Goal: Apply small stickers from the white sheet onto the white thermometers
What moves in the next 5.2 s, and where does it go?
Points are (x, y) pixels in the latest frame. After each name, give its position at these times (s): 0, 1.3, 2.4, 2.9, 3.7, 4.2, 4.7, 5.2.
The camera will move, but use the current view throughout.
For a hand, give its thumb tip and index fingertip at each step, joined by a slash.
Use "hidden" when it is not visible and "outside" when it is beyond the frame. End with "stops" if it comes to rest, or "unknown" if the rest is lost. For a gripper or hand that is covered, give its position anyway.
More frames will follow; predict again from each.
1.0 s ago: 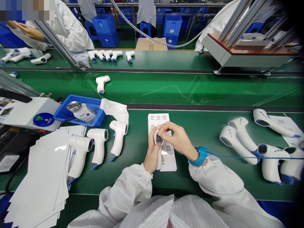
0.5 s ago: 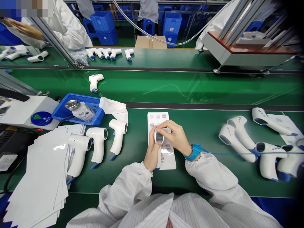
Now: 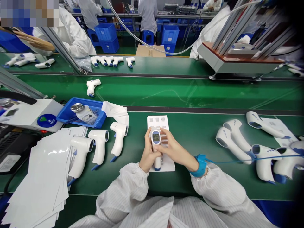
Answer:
white thermometer with blue trim: (156, 144) (131, 91) stops
white thermometer with blue trim: (231, 144) (199, 141) outside outside (158, 153) stops
left hand: (161, 153)/(151, 128) (178, 153)/(163, 132) outside (7, 220)/outside (163, 154)/(155, 135) (161, 153)/(154, 136) (162, 152)/(155, 135) (164, 155)/(155, 135)
right hand: (155, 146)/(157, 130) (199, 148)/(198, 140) unknown

